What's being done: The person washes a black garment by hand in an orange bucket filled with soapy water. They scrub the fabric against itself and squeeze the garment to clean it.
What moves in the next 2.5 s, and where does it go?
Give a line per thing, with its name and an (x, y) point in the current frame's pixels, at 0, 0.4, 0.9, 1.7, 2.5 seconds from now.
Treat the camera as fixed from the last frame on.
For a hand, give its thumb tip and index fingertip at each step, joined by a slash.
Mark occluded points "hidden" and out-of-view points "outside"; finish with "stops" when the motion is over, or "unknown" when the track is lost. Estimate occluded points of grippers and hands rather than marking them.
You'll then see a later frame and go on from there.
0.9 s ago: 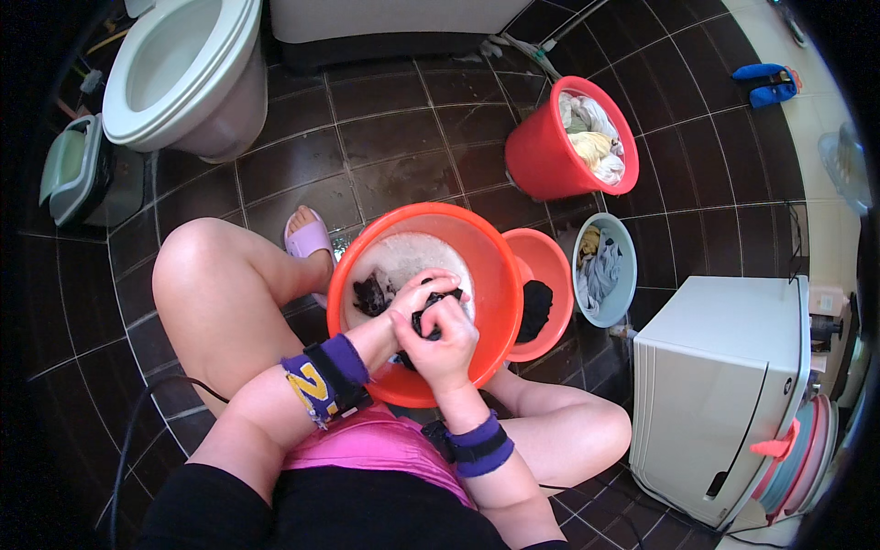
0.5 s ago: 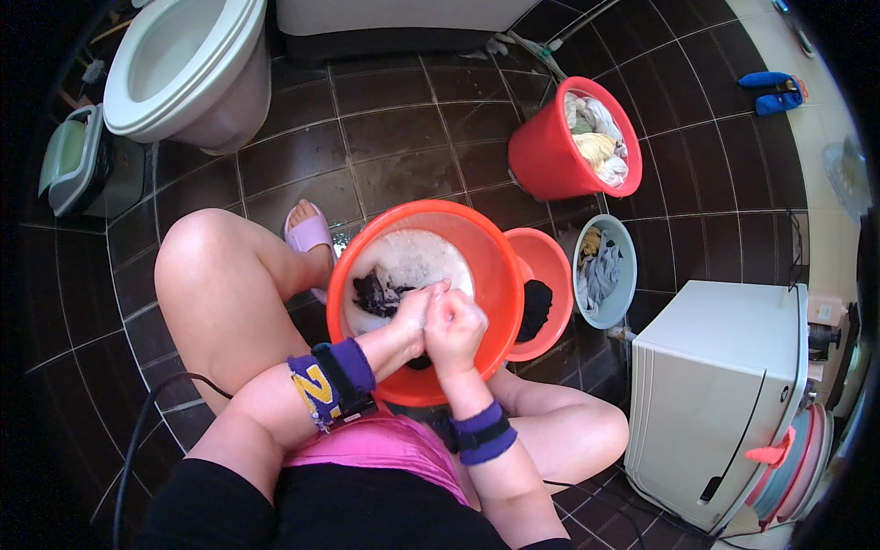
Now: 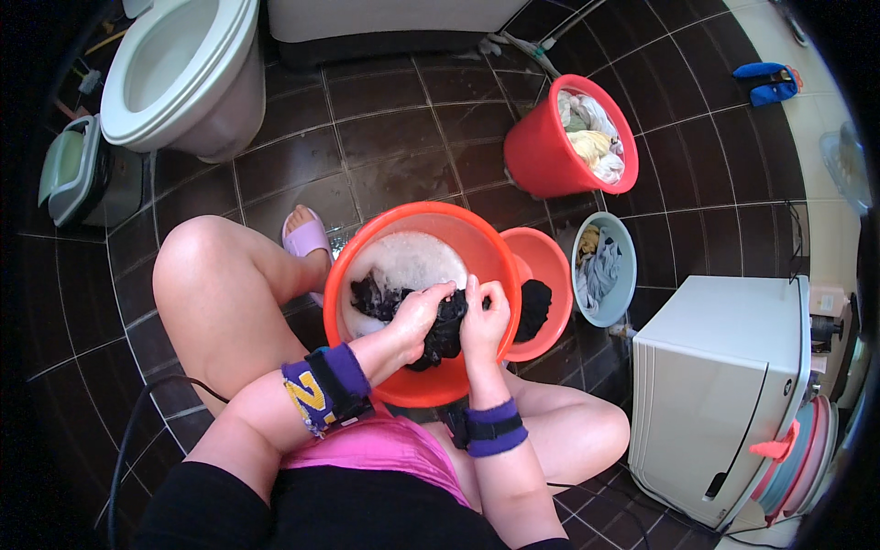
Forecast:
wet black garment: (441, 327) (448, 324) (428, 331) (445, 328) (464, 322)
left hand: (447, 280)/(456, 295) (466, 291)/(454, 288) (446, 278)/(454, 292) (458, 287)/(468, 299) (460, 313)/(456, 296)
right hand: (472, 278)/(470, 300) (467, 310)/(467, 299) (421, 313)/(432, 315) (467, 289)/(467, 300) (500, 318)/(501, 298)

